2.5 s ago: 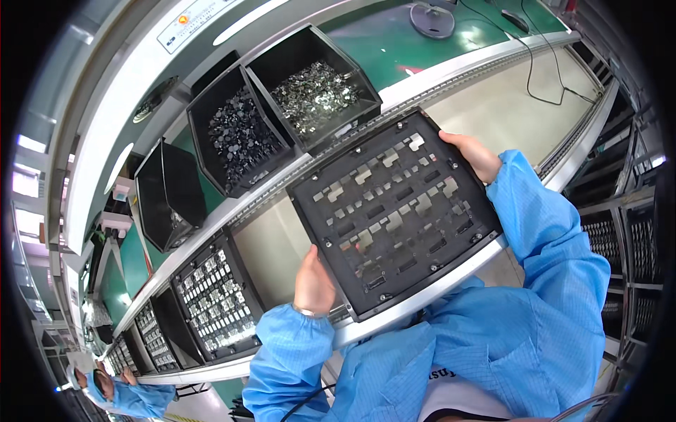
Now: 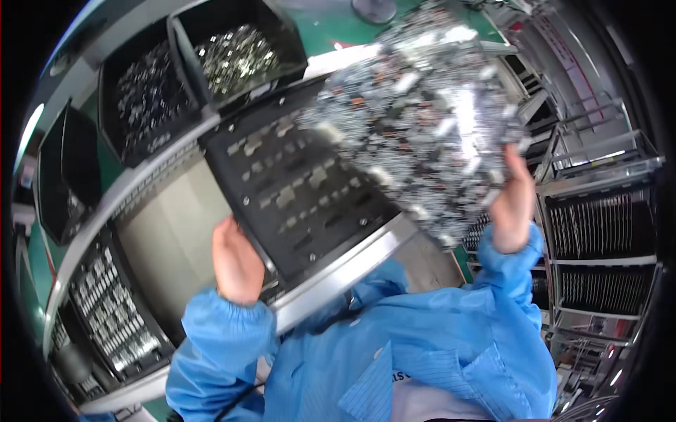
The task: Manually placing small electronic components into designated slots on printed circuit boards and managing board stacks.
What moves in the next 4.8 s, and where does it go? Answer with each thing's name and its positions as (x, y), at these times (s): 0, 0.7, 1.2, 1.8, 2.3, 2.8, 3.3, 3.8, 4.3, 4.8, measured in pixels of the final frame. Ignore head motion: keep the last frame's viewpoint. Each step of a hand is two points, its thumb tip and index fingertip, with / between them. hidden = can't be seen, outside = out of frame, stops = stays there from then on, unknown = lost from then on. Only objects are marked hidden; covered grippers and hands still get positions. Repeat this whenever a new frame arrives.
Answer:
black slotted carrier tray: (301, 188) (291, 194) (317, 172) (321, 168) (324, 165) (331, 158) (295, 176) stops
black printed circuit board panel: (420, 124) (410, 116) (398, 84) (400, 65) (392, 48) (403, 33) (335, 83) (339, 192) (326, 157) (317, 163)
right hand: (519, 152)/(509, 138) (493, 153)/(487, 131) (462, 94)/(456, 86) (431, 113)/(425, 105) (428, 98)/(424, 85) (439, 83)/(438, 62) (369, 187)/(351, 187) (416, 145)/(399, 117) (388, 133)/(387, 112) (382, 138)/(379, 116)

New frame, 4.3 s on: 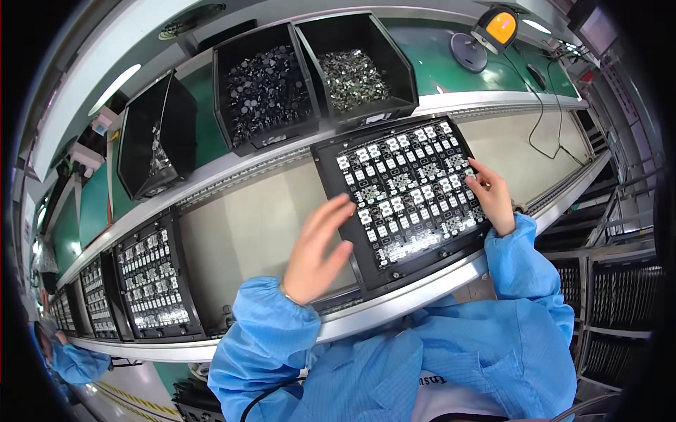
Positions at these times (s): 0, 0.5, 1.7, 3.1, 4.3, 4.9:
left hand: (346, 248)/(343, 203) (383, 282)/(385, 248) (378, 273)/(375, 241) (328, 175)/(326, 158) (312, 155)/(307, 119) (283, 116)/(280, 110)
right hand: (468, 179)/(469, 160) (464, 183)/(463, 164) (427, 234)/(420, 210) (377, 151)/(370, 141) (347, 108)/(349, 103) (367, 100)/(362, 95)

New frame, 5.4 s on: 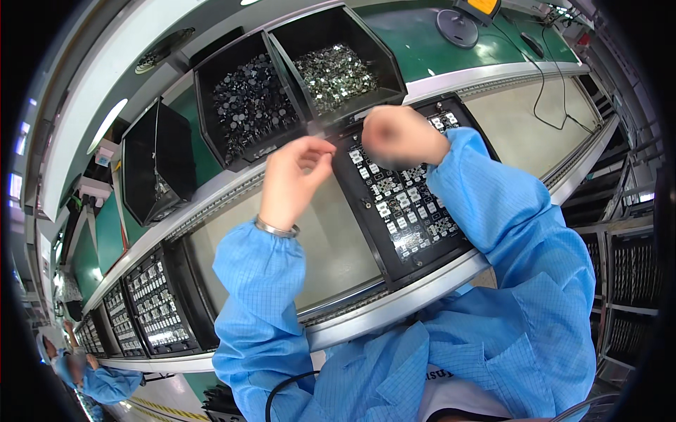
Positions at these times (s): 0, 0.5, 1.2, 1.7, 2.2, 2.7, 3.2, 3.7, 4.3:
small silver metal component: hidden hidden hidden hidden hidden (350, 118) (372, 215) (372, 212) hidden
left hand: (326, 158)/(328, 148) (330, 161)/(340, 153) (334, 160)/(337, 153) (343, 159)/(346, 153) (338, 161)/(346, 156) (297, 129)/(309, 111) (279, 122)/(276, 120) (315, 165)/(317, 154) (358, 216)/(364, 206)
right hand: (371, 142)/(371, 138) (368, 155)/(365, 150) (359, 134)/(355, 126) (344, 99)/(332, 97) (338, 86)/(337, 86) (361, 117)/(356, 115) (383, 217)/(376, 214) (384, 219)/(385, 214) (351, 102)/(348, 103)

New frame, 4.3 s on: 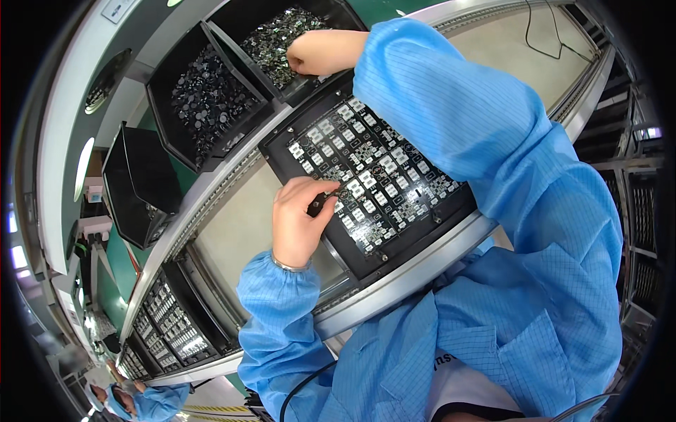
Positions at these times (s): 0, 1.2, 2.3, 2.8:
small black round component: hidden hidden (260, 122) (301, 133)
left hand: (332, 200)/(336, 189) (248, 138)/(257, 110) (254, 131)/(255, 115) (298, 139)/(299, 128)
right hand: (302, 68)/(302, 69) (301, 64)/(298, 64) (329, 127)/(321, 126) (316, 113)/(308, 106)

